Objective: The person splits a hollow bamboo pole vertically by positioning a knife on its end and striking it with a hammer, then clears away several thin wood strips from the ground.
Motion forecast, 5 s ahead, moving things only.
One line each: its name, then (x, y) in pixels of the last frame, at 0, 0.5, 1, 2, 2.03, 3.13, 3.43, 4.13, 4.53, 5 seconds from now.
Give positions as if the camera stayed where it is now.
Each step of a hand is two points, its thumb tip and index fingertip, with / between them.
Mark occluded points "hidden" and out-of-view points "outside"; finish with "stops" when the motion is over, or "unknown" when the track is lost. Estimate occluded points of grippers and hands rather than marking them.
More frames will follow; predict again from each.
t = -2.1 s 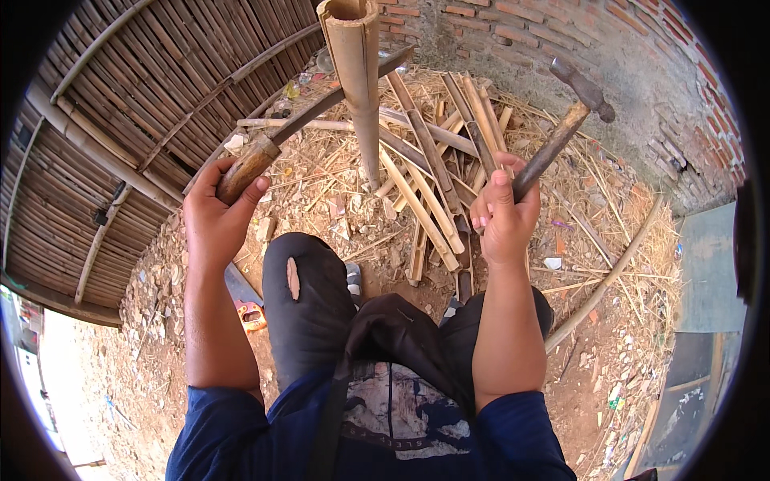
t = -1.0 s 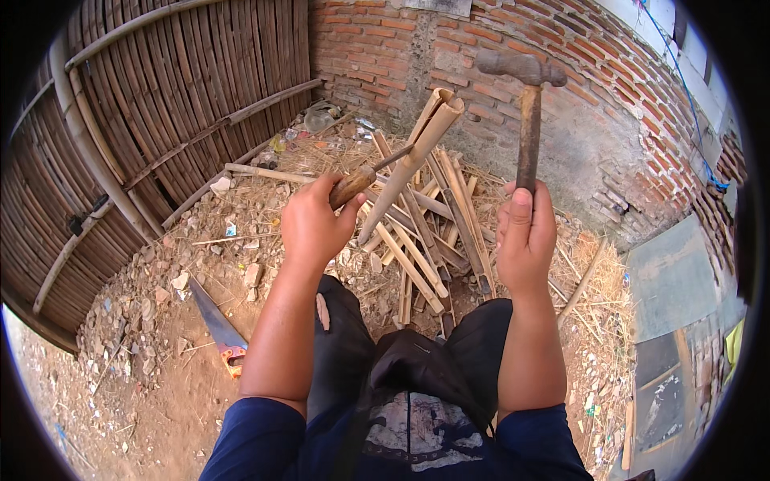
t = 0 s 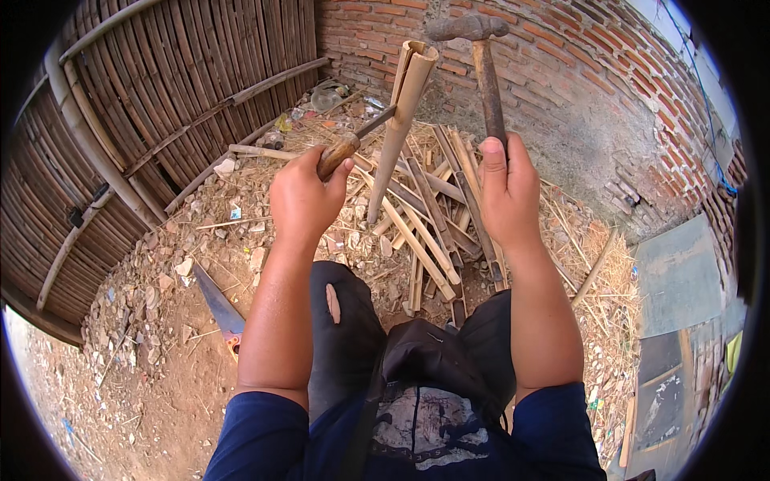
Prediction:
long knife with wooden handle: (375, 121) (372, 123) (360, 128) (360, 127) (360, 127) (352, 138) (360, 130) (359, 122) (386, 131) (404, 150)
hammer: (488, 90) (435, 118) (409, 131) (437, 81) (449, 69) (406, 150) (450, 92) (498, 214) (491, 216) (493, 219)
hollow bamboo pole: (395, 138) (391, 137) (386, 137) (381, 139) (382, 140) (382, 143) (383, 139) (390, 132) (414, 140) (431, 153)
left hand: (349, 161)/(324, 152) (346, 163)/(321, 152) (343, 160)/(315, 150) (336, 167)/(314, 165) (336, 166)/(314, 165) (338, 168)/(313, 176) (336, 170)/(310, 170) (337, 159)/(308, 156) (354, 167)/(321, 158) (362, 180)/(338, 165)
right hand: (480, 144)/(479, 153) (445, 158)/(457, 162) (434, 158)/(452, 169) (447, 117)/(462, 130) (450, 117)/(463, 129) (424, 175)/(443, 180) (452, 137)/(461, 149) (492, 233)/(487, 249) (483, 238)/(484, 249) (484, 243)/(486, 253)

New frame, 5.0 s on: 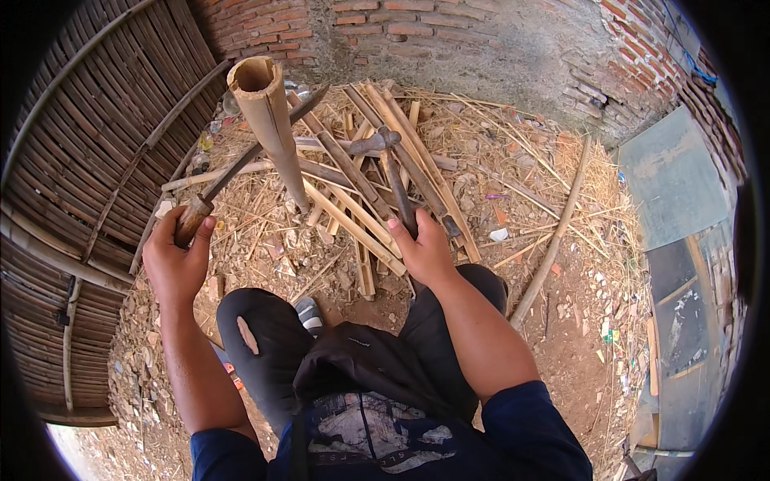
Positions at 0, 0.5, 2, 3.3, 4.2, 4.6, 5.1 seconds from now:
long knife with wooden handle: (244, 159) (247, 162) (231, 158) (222, 160) (210, 152) (203, 138) (181, 138)
hammer: (397, 186) (400, 185) (407, 183) (400, 188) (348, 279) (339, 251) (322, 280)
hollow bamboo pole: (279, 144) (284, 145) (269, 144) (259, 147) (248, 146) (247, 135) (230, 130)
left hand: (205, 219)/(183, 211) (212, 220)/(187, 210) (201, 216)/(177, 207) (191, 214)/(171, 208) (183, 209)/(161, 206) (178, 190)/(156, 190) (165, 186)/(147, 193)
right hand: (390, 222)/(404, 230) (391, 222)/(403, 230) (397, 218)/(406, 231) (392, 225)/(410, 232) (372, 292)/(386, 283) (357, 265)/(367, 262) (338, 265)/(346, 258)

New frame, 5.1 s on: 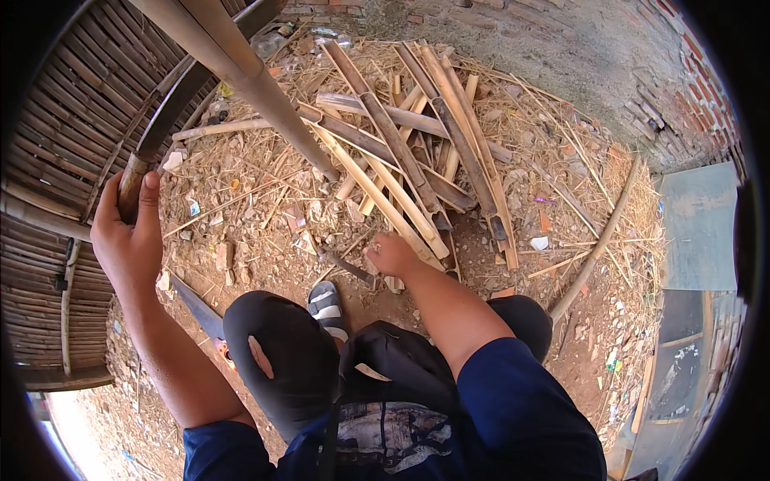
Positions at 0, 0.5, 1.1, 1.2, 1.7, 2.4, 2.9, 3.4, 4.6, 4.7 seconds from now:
long knife with wooden handle: (180, 96) (181, 98) (173, 100) (175, 102) (176, 90) (172, 96) (166, 100) (139, 116) (95, 129) (95, 129)
hammer: (348, 266) (299, 232) stops
hollow bamboo pole: (255, 87) (253, 80) (251, 82) (252, 86) (256, 85) (262, 86) (253, 87) (229, 94) (231, 113) (231, 114)
pair of pale bamboo strips: (385, 196) (376, 180) (390, 156) (412, 159) (620, 292) (551, 418) (524, 419) hidden hidden hidden
wide grey bamboo half with dark inside: (391, 156) (391, 156) (391, 156) (391, 156) (391, 156) (391, 156) (391, 156) (391, 156) (363, 138) (362, 138)
long brown split bamboo strip: (385, 126) (385, 126) (385, 126) (385, 126) (385, 126) (385, 126) (385, 126) (385, 126) (390, 111) (388, 111)
left hand: (153, 171)/(133, 176) (151, 174)/(133, 178) (147, 167)/(132, 172) (149, 166)/(133, 169) (147, 162)/(131, 164) (149, 165)/(130, 168) (141, 174)/(124, 173) (121, 198)/(109, 190) (91, 210)/(91, 212) (90, 211)/(91, 211)
right hand: (370, 253)/(378, 244) (424, 237)/(431, 203) (480, 204)/(480, 188) (524, 216)/(521, 195) (574, 383)/(583, 378) (516, 422)/(509, 432) (542, 320)/(549, 320) (465, 186)/(471, 166) (434, 183)/(435, 143) (427, 177)/(419, 144)

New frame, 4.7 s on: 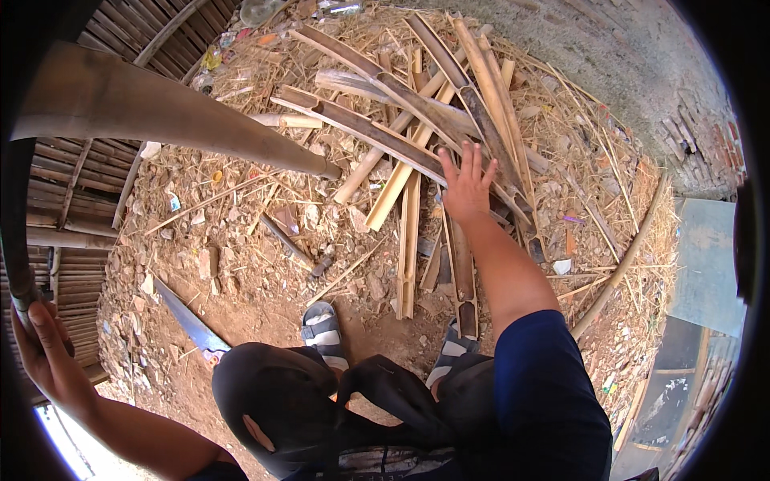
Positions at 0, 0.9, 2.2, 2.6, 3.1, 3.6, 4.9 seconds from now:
long knife with wooden handle: (16, 192) hidden (27, 166) (31, 165) (40, 161) (55, 132) (56, 132)
hollow bamboo pole: (186, 118) (185, 113) (195, 102) (190, 86) (181, 91) (152, 84) (196, 100)
wide grey bamboo half with dark inside: (371, 132) (424, 138) (474, 202) (491, 264) stops
long brown split bamboo strip: (409, 102) (406, 95) (493, 178) (543, 184) stops
narrow tan bamboo strip: (385, 139) (385, 139) (385, 139) (385, 139) (385, 139) (401, 120) (612, 259)
flat pale yellow bamboo strip: (407, 160) (407, 160) (407, 160) (407, 160) (431, 133) hidden (664, 233)
left hand: (34, 308)/(38, 295) (34, 306)/(33, 289) (38, 277)/(33, 264) (37, 286)/(29, 270) (45, 282)/(32, 264) (47, 251)/(40, 241) (49, 243)/(43, 225)
right hand: (449, 186)/(444, 147) (452, 169)/(463, 122) (505, 230)/(509, 198) (376, 206)/(367, 185) (394, 239)/(394, 239) (428, 230)/(423, 210) (680, 347)/(675, 341)

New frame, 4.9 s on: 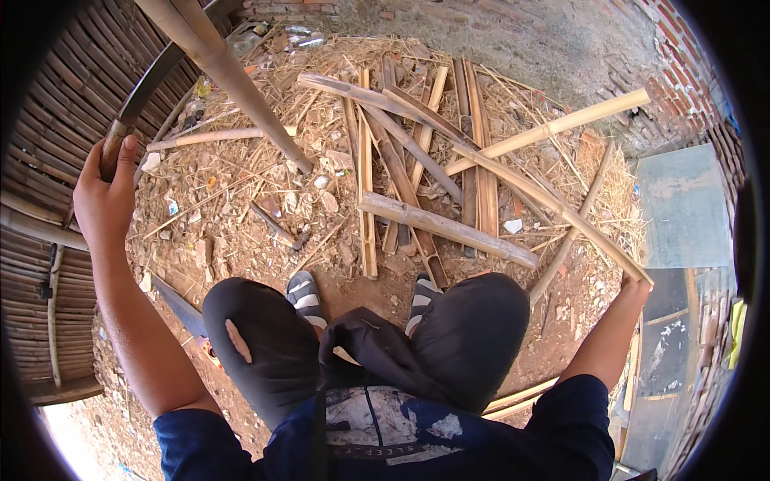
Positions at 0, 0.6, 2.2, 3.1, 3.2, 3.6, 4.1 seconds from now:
long knife with wooden handle: (150, 82) (142, 79) (131, 71) (116, 90) (121, 84) (147, 71) (157, 67)
hollow bamboo pole: (235, 82) (226, 84) (224, 92) (210, 102) (212, 98) (225, 80) (239, 87)
wide grey bamboo half with dark inside: (448, 230) (448, 230) (431, 219) (429, 219) (431, 219) (496, 195) (561, 356)
narrow tan bamboo strip: (556, 207) (490, 267) (477, 234) (479, 242) (481, 241) (534, 226) (565, 386)
flat pale yellow bamboo strip: (547, 130) (556, 245) (556, 245) (556, 245) (556, 245) hidden hidden
left hand: (132, 136)/(111, 143) (121, 144)/(100, 152) (106, 145)/(99, 159) (99, 168)/(93, 178) (101, 162)/(95, 171) (120, 143)/(105, 153) (124, 140)/(110, 144)
right hand: (653, 270)/(646, 269) (564, 331)/(571, 338) (482, 265)/(490, 229) (483, 251)/(484, 236) (486, 253)/(487, 236) (536, 266)/(545, 252) (549, 407)/(555, 404)

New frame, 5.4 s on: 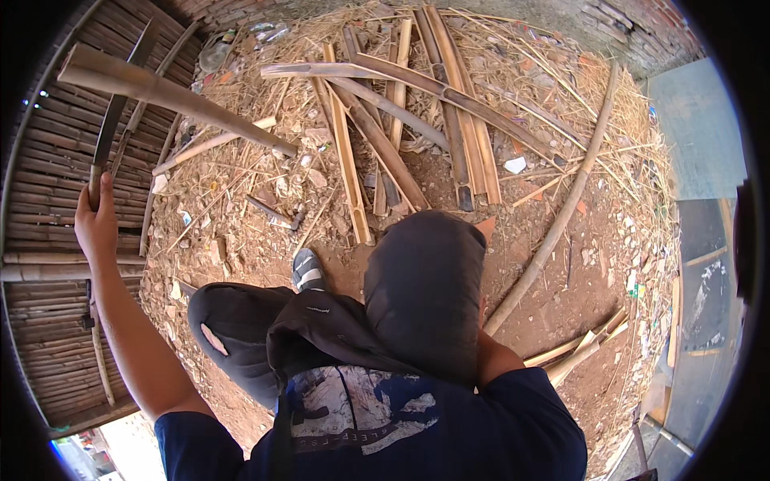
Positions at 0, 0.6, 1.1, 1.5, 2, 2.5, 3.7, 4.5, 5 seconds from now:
long knife with wooden handle: (112, 118) (113, 119) (110, 105) (90, 155) (95, 134) (102, 118) (142, 95) (153, 93) (157, 96)
hammer: (273, 213) (273, 213) (273, 213) (269, 212) (276, 214) (304, 212) (372, 34) outside outside
hollow bamboo pole: (180, 101) (195, 108) (152, 104) (153, 116) (151, 108) (135, 101) (175, 90) (189, 83) (191, 81)
left hand: (108, 175)/(103, 188) (109, 161)/(101, 175) (107, 140)/(102, 152) (103, 147)/(87, 163) (97, 154)/(86, 166) (98, 154)/(96, 167) (131, 157)/(118, 173) (131, 152)/(115, 165) (134, 157)/(119, 166)
right hand: (454, 297)/(462, 286) (481, 224)/(481, 224) (301, 205)/(308, 196) (282, 234)/(282, 224) (296, 230)/(296, 223) (293, 220)/(301, 222) (365, 60)/(360, 69) outside (287, 18)/outside

